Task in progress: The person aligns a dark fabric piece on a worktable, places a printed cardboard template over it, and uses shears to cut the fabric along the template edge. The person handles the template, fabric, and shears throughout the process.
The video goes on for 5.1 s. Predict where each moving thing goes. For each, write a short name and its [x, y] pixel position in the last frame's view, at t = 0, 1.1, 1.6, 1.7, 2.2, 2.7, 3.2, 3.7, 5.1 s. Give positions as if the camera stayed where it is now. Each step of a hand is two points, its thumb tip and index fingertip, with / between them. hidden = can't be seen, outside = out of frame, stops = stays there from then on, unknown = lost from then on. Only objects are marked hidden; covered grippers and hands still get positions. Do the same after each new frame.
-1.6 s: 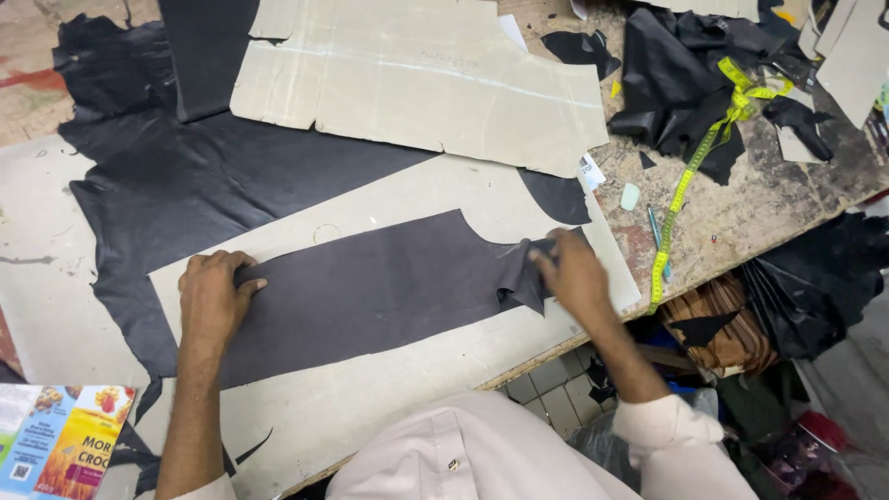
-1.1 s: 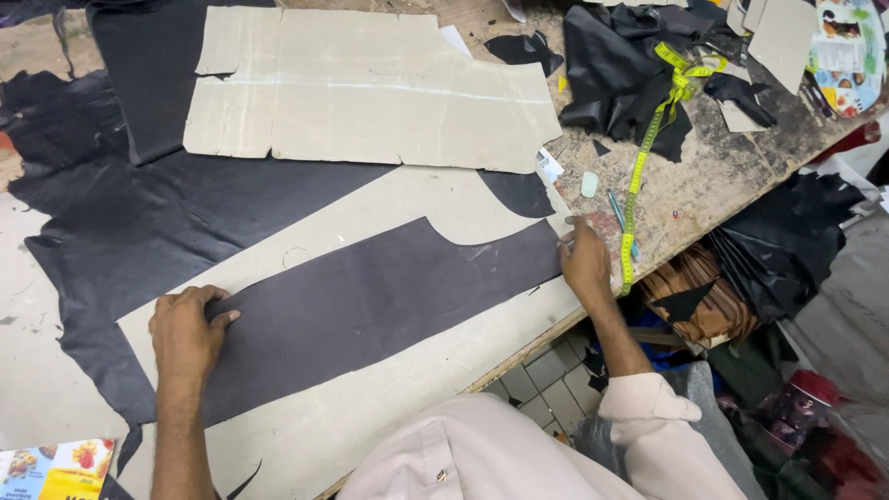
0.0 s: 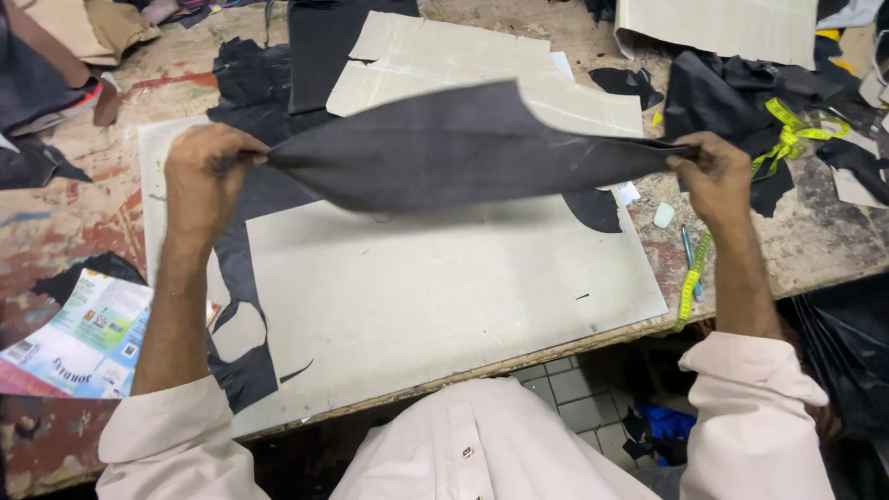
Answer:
dark cut fabric panel: [458, 150] [449, 265] [453, 272] [455, 274] [464, 367] [452, 280] [447, 259] [449, 263] [455, 274]
left hand: [256, 161]/[261, 156] [290, 269]/[259, 273] [292, 258]/[269, 258] [289, 252]/[273, 250] [168, 403]/[150, 405] [277, 251]/[268, 243] [296, 268]/[258, 268] [280, 264]/[256, 276] [369, 253]/[311, 243]
right hand: [670, 165]/[674, 152] [622, 240]/[612, 226] [605, 247]/[607, 231] [616, 254]/[618, 239] [725, 338]/[712, 324] [601, 265]/[600, 255] [598, 251]/[598, 240] [597, 250]/[596, 239] [600, 257]/[599, 246]

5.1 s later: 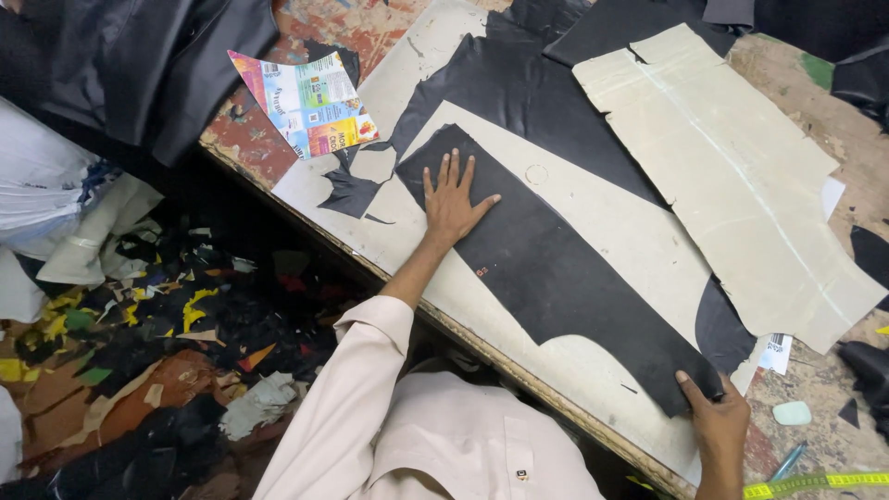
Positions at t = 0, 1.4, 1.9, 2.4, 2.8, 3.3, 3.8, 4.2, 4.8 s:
dark cut fabric panel: [545, 271] [541, 256] [540, 250] [544, 249] [546, 243] [559, 243] [557, 250] [653, 379] [653, 379]
cardboard template with green printed side: [725, 181] [725, 181] [725, 181] [725, 181] [725, 181] [725, 181] [725, 181] [725, 181] [742, 137]
left hand: [499, 197]/[469, 156] [503, 192]/[466, 153] [508, 187]/[471, 148] [511, 184]/[475, 145] [514, 182]/[478, 143] [523, 185]/[485, 143] [517, 188]/[481, 148] [545, 184]/[526, 141] [583, 225]/[590, 215]
right hand: [681, 376]/[690, 369] [689, 378]/[725, 366] [688, 381]/[703, 367] [675, 382]/[692, 368] [682, 385]/[706, 370] [695, 385]/[710, 363] [694, 390]/[711, 373] [772, 394]/[786, 371] [816, 313]/[818, 274]

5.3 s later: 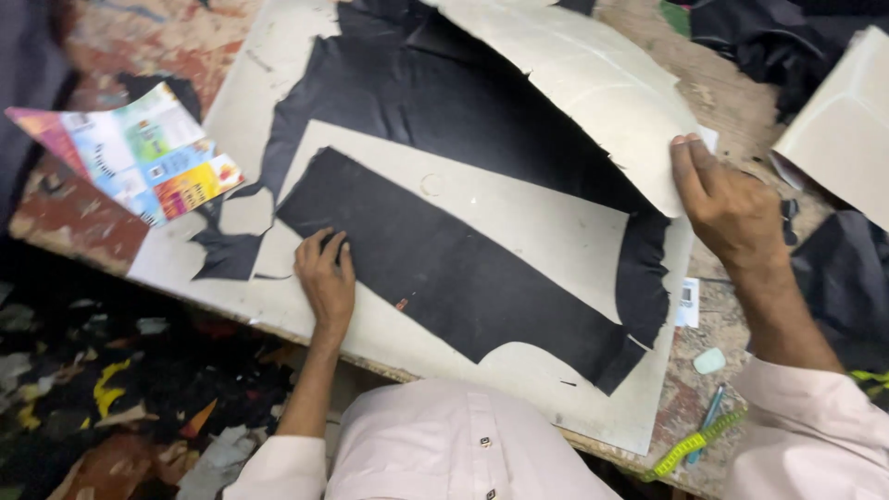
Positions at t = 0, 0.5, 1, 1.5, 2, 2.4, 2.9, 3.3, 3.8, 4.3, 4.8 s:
cardboard template with green printed side: [576, 76] [497, 164] [483, 234] [480, 232] [474, 239] [473, 242] [469, 238] [463, 238] [463, 234] [460, 239] [467, 254]
left hand: [345, 250]/[342, 238] [330, 261]/[326, 250] [338, 258]/[326, 244] [338, 258]/[318, 238] [312, 262]/[291, 235] [308, 264]/[287, 236] [318, 256]/[293, 237] [332, 252]/[307, 235] [337, 250]/[321, 237] [343, 248]/[320, 236] [546, 366]/[564, 311]
right hand: [695, 170]/[680, 140] [636, 201]/[654, 163] [628, 293]/[629, 266] [629, 281]/[630, 262] [632, 278]/[630, 259] [633, 278]/[631, 258] [629, 277]/[629, 259] [621, 274]/[625, 258] [627, 265]/[635, 250] [652, 310]/[672, 285] [633, 310]/[679, 295]

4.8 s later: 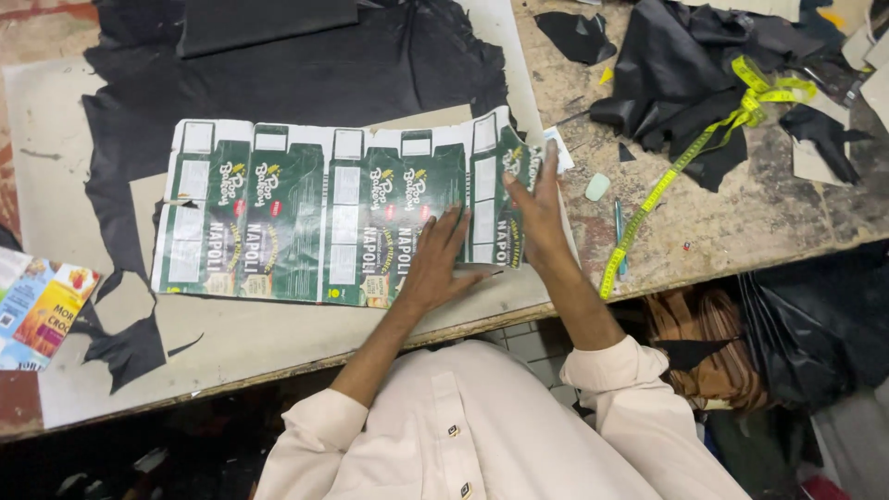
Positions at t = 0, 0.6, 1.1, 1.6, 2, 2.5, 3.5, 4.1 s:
dark cut fabric panel: hidden [485, 207] [493, 254] [504, 250] [509, 230] [504, 236] [494, 246] [507, 257]
cardboard template with green printed side: [347, 212] [308, 202] [325, 196] stops
left hand: [473, 269]/[461, 214] [436, 226]/[432, 247] [453, 235]/[459, 207] [459, 235]/[465, 208] [449, 223]/[460, 200] [457, 235]/[467, 213] [453, 227]/[464, 205] [456, 251]/[480, 224]
right hand: [511, 178]/[546, 143] [471, 221]/[481, 210] [531, 238]/[535, 231] [538, 237]/[537, 222] [485, 251]/[484, 225] [531, 260]/[529, 243] [539, 221]/[540, 220] [536, 223]/[540, 217]

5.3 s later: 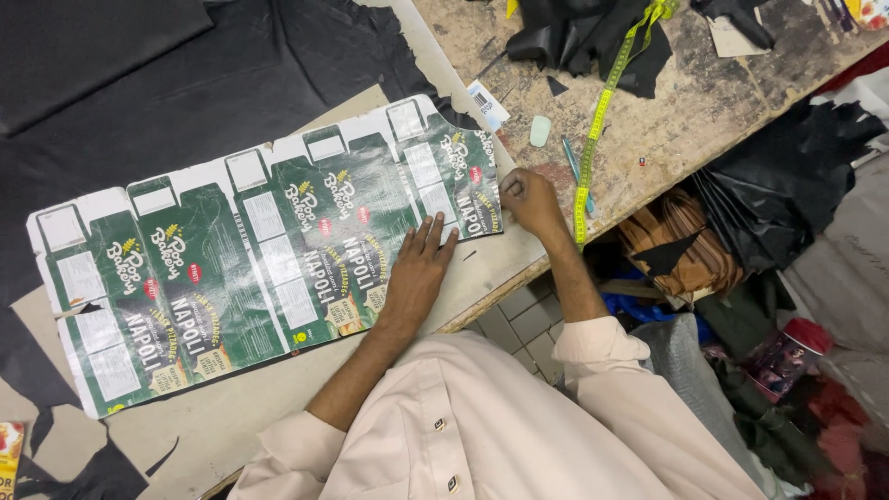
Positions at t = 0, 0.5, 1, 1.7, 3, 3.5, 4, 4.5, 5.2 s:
dark cut fabric panel: hidden hidden [393, 291] [393, 291] [393, 291] [134, 361] [74, 339] [64, 335] [63, 355]
cardboard template with green printed side: [274, 257] [274, 257] [274, 257] [255, 266] [248, 263] [277, 246] [294, 237] [282, 246] [267, 262]
left hand: [435, 260]/[451, 228] [435, 260]/[460, 231] [182, 344]/[129, 332] [53, 393]/[44, 375] [37, 413]/[42, 379] [61, 372]/[55, 357] [75, 375]/[36, 398] [78, 368]/[51, 377] [45, 371]/[27, 391]
right hand: [499, 197]/[503, 193] [475, 216]/[469, 195] [460, 232]/[453, 197] [458, 238]/[457, 194] [456, 226]/[460, 198] [458, 225]/[464, 200] [456, 226]/[461, 198] [452, 230]/[455, 201] [454, 230]/[453, 205]

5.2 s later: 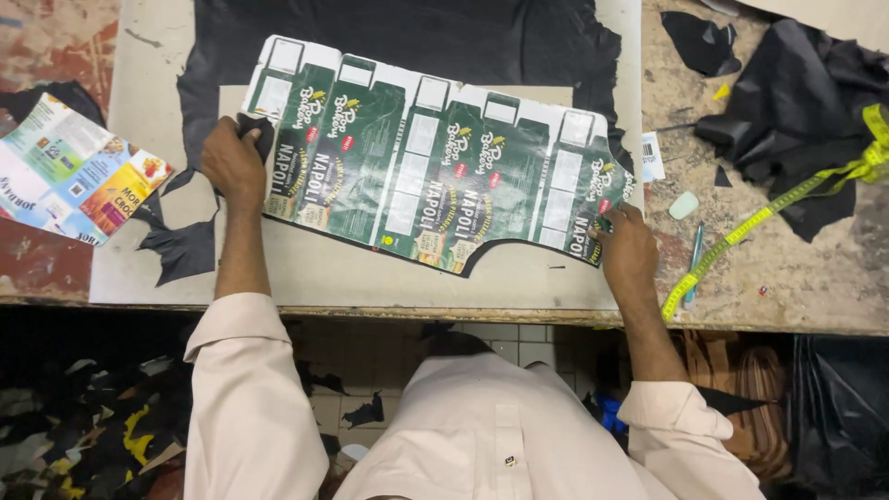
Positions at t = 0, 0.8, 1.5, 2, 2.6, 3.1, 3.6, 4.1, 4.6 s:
dark cut fabric panel: [257, 135] [260, 130] [258, 130] [260, 128] [261, 129] [254, 131] [351, 243] [489, 256] [489, 256]
cardboard template with green printed side: [431, 164] [435, 158] [450, 163] [451, 169] [442, 165] [438, 165] [449, 169] [464, 158] [443, 153]
left hand: [254, 132]/[238, 136] [258, 135]/[245, 134] [272, 138]/[238, 127] [265, 129]/[248, 129] [250, 120]/[239, 126] [248, 124]/[237, 129] [255, 132]/[244, 130] [247, 155]/[245, 151] [246, 149]/[230, 108]
right hand: [594, 235]/[608, 214] [594, 230]/[609, 211] [595, 232]/[610, 214] [601, 236]/[615, 219] [603, 236]/[618, 218] [603, 234]/[618, 216] [605, 235]/[620, 215] [613, 231]/[631, 212] [610, 236]/[629, 217]

